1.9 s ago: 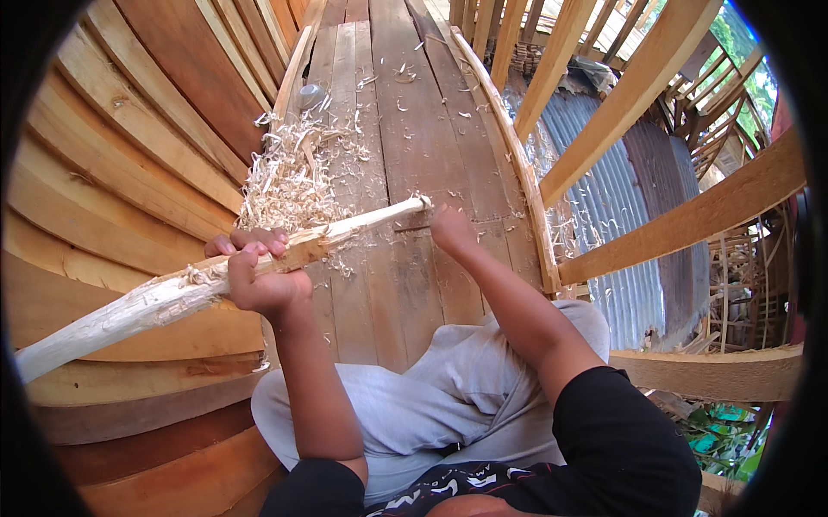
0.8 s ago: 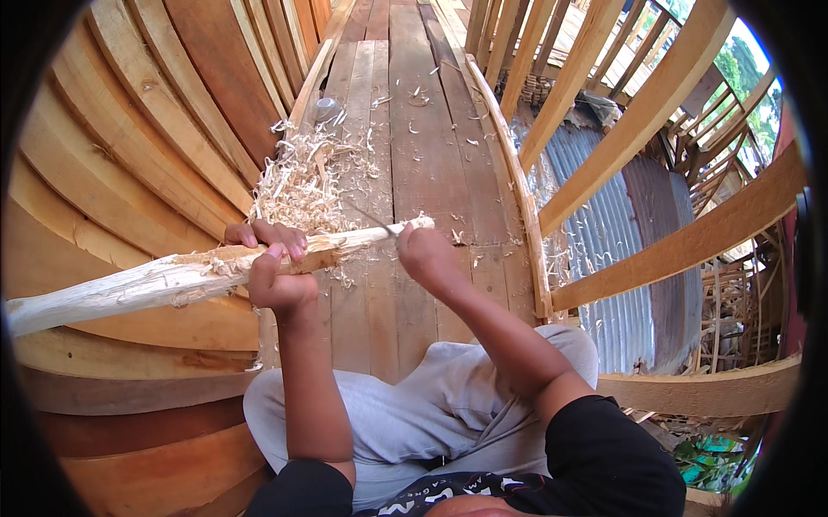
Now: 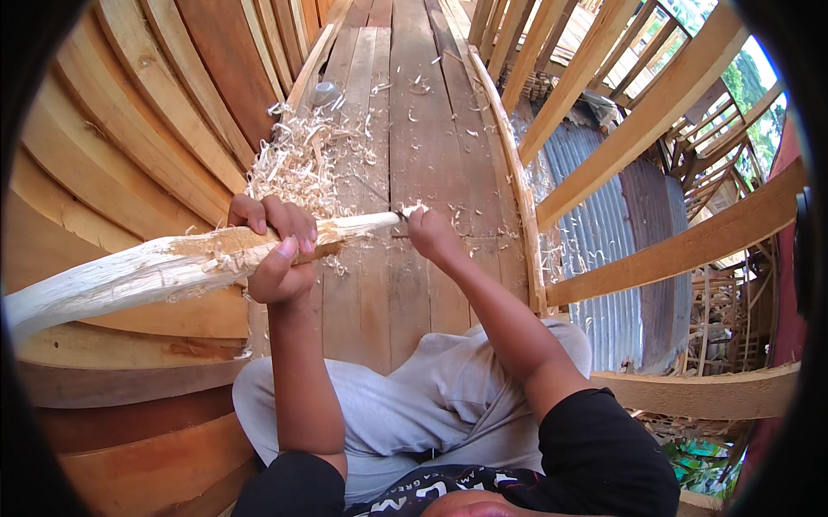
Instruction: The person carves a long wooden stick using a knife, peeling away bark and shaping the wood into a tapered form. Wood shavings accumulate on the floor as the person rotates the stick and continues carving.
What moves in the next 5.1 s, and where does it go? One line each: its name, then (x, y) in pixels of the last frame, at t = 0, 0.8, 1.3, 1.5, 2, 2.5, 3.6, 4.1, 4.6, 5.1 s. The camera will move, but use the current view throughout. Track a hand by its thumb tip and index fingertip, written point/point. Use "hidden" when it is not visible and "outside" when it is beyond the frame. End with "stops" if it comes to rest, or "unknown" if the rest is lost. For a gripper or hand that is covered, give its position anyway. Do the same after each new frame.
long pale wooden stick: (233, 251) (223, 269) (235, 267) (228, 281) (248, 268) (255, 234) (233, 281) (240, 290) (223, 288) (227, 274)
thin carving knife: (396, 211) (370, 218) (432, 217) (382, 218) (418, 213) (405, 210) (417, 216) (423, 216) (377, 215) (405, 215)
left hand: (288, 242)/(259, 224) (318, 266)/(285, 239) (345, 263)/(313, 236) (341, 275)/(311, 249) (325, 275)/(297, 243) (344, 238)/(318, 165) (340, 275)/(321, 260) (350, 285)/(326, 269) (319, 282)/(297, 268) (313, 275)/(293, 255)
right hand: (415, 214)/(417, 236) (401, 216)/(401, 240) (448, 220)/(448, 231) (403, 210)/(404, 224) (435, 213)/(437, 228) (419, 209)/(423, 224) (437, 218)/(436, 228) (436, 216)/(437, 229) (400, 220)/(404, 236) (420, 215)/(419, 232)

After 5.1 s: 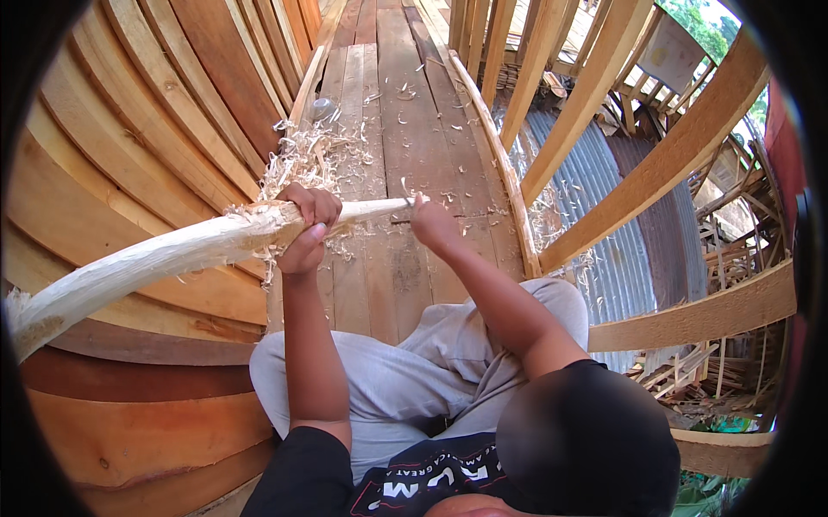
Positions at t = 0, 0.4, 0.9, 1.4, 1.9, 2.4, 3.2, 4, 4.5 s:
long pale wooden stick: (252, 226) (265, 214) (244, 211) (254, 216) (254, 211) (249, 210) (251, 214) (240, 217) (240, 240)
thin carving knife: (408, 200) (433, 195) (409, 194) (390, 198) (423, 196) (443, 183) (416, 188) (439, 179) (454, 169)
left hand: (320, 225)/(304, 211) (334, 220)/(319, 207) (296, 208)/(281, 198) (306, 207)/(290, 201) (303, 204)/(286, 194) (297, 199)/(281, 193) (294, 205)/(277, 195) (284, 208)/(266, 197) (282, 224)/(261, 212)
right hand: (420, 198)/(422, 216) (442, 198)/(447, 209) (428, 193)/(431, 210) (416, 197)/(419, 214) (436, 191)/(442, 208) (446, 190)/(450, 200) (421, 191)/(435, 214) (441, 178)/(453, 196) (455, 170)/(465, 190)

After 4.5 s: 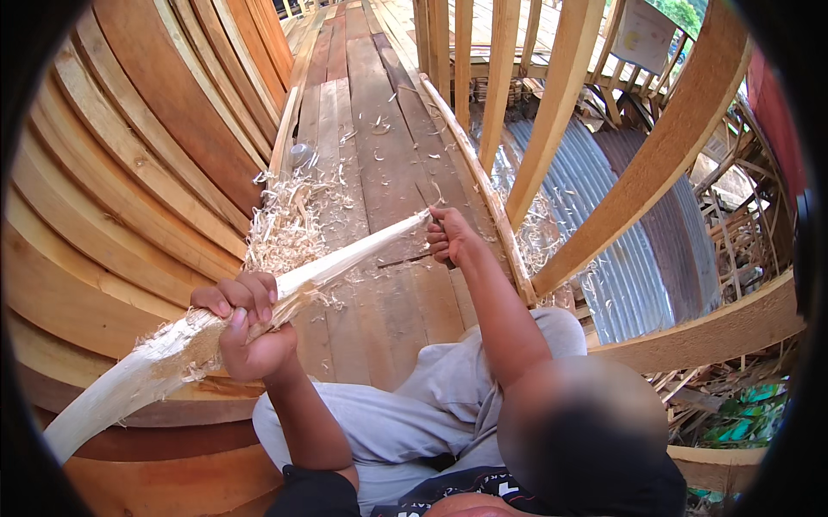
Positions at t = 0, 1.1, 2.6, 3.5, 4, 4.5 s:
long pale wooden stick: (207, 336) (177, 393) (178, 397) (176, 385) (176, 377) (149, 362)
thin carving knife: (428, 207) (345, 200) (375, 304) (360, 290) (371, 277) (432, 246)
left hand: (242, 318)/(222, 306) (143, 424)/(130, 411) (132, 441)/(120, 431) unknown
right hand: (430, 208)/(442, 228) (356, 214)/(365, 217) (396, 302)/(394, 296) (362, 293)/(362, 284) (387, 278)/(386, 271) (447, 254)/(457, 256)

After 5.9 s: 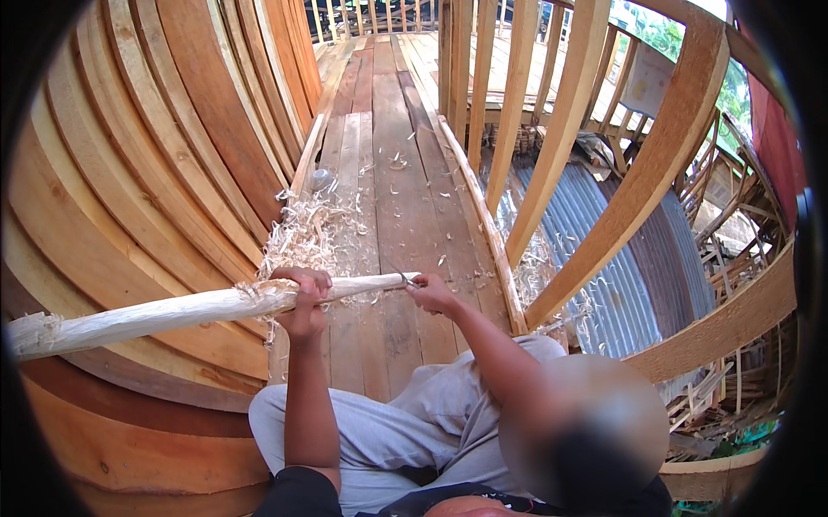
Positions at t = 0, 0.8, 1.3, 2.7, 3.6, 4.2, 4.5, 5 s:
long pale wooden stick: (252, 300) (250, 295) (249, 298) (244, 286) (247, 282) (243, 285) (241, 286) (247, 281)
thin carving knife: (406, 280) (383, 275) (387, 279) (395, 278) (424, 288) (393, 281) (394, 282) (402, 278)
left hand: (308, 282)/(300, 279) (302, 289)/(293, 285) (315, 295)/(307, 293) (299, 268)/(278, 261) (301, 268)/(284, 265) (291, 267)/(275, 267) stops
right hand: (408, 287)/(409, 291) (403, 272)/(409, 290) (407, 275)/(414, 295) (408, 273)/(415, 290) (436, 306)/(439, 311) (406, 275)/(410, 290) (403, 278)/(409, 293) (410, 275)/(416, 288)

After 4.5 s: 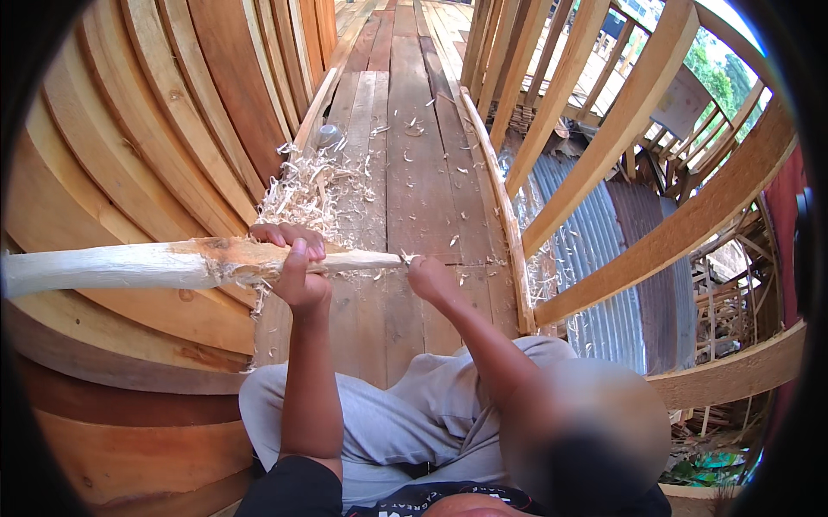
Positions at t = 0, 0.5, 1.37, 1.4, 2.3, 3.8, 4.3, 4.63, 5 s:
thin carving knife: (404, 260) (412, 256) (415, 260) (418, 260) (416, 256) (435, 265) (375, 258) stops
left hand: (303, 244)/(279, 240) (305, 240)/(281, 234) (298, 242)/(277, 236) (295, 242)/(274, 236) (294, 244)/(270, 242) (297, 242)/(273, 239) (273, 237)/(261, 243) (276, 239)/(258, 245) (277, 244)/(255, 248)
right hand: (416, 258)/(418, 273) (423, 254)/(425, 269) (427, 259)/(428, 274) (425, 260)/(428, 275) (420, 257)/(421, 270) (433, 270)/(438, 282) (410, 259)/(411, 276) stops

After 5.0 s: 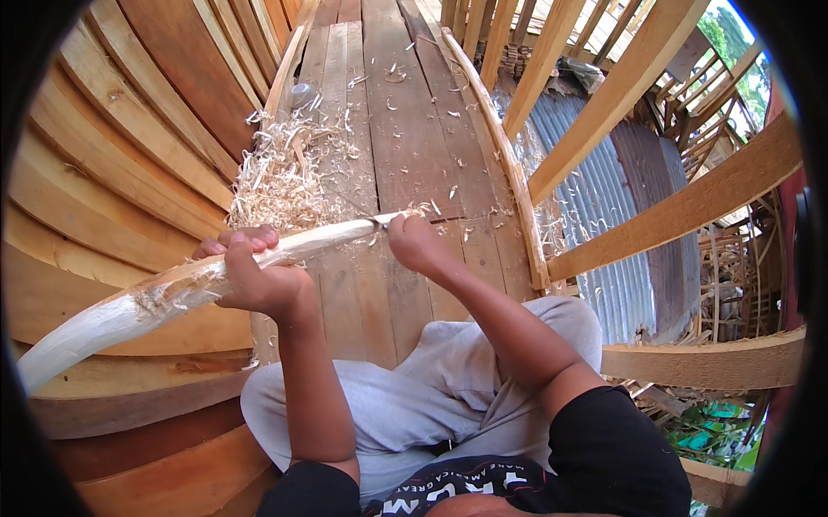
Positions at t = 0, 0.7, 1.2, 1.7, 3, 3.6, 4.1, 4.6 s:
long pale wooden stick: (201, 280) (202, 268) (194, 261) (184, 252) (229, 228) (234, 213) (216, 212) (193, 237)
thin carving knife: (371, 218) (389, 215) (403, 213) (400, 208) (374, 201) (381, 203) (375, 198) (386, 187)
left hand: (239, 237)/(216, 247) (250, 226)/(229, 234) (228, 224)/(212, 232) (215, 210)/(195, 233) unknown
right hand: (407, 221)/(409, 233) (416, 218)/(416, 224) (424, 219)/(424, 228) (418, 213)/(419, 218) (389, 222)/(385, 211) (390, 222)/(387, 208) (380, 222)/(383, 208) (400, 213)/(404, 207)

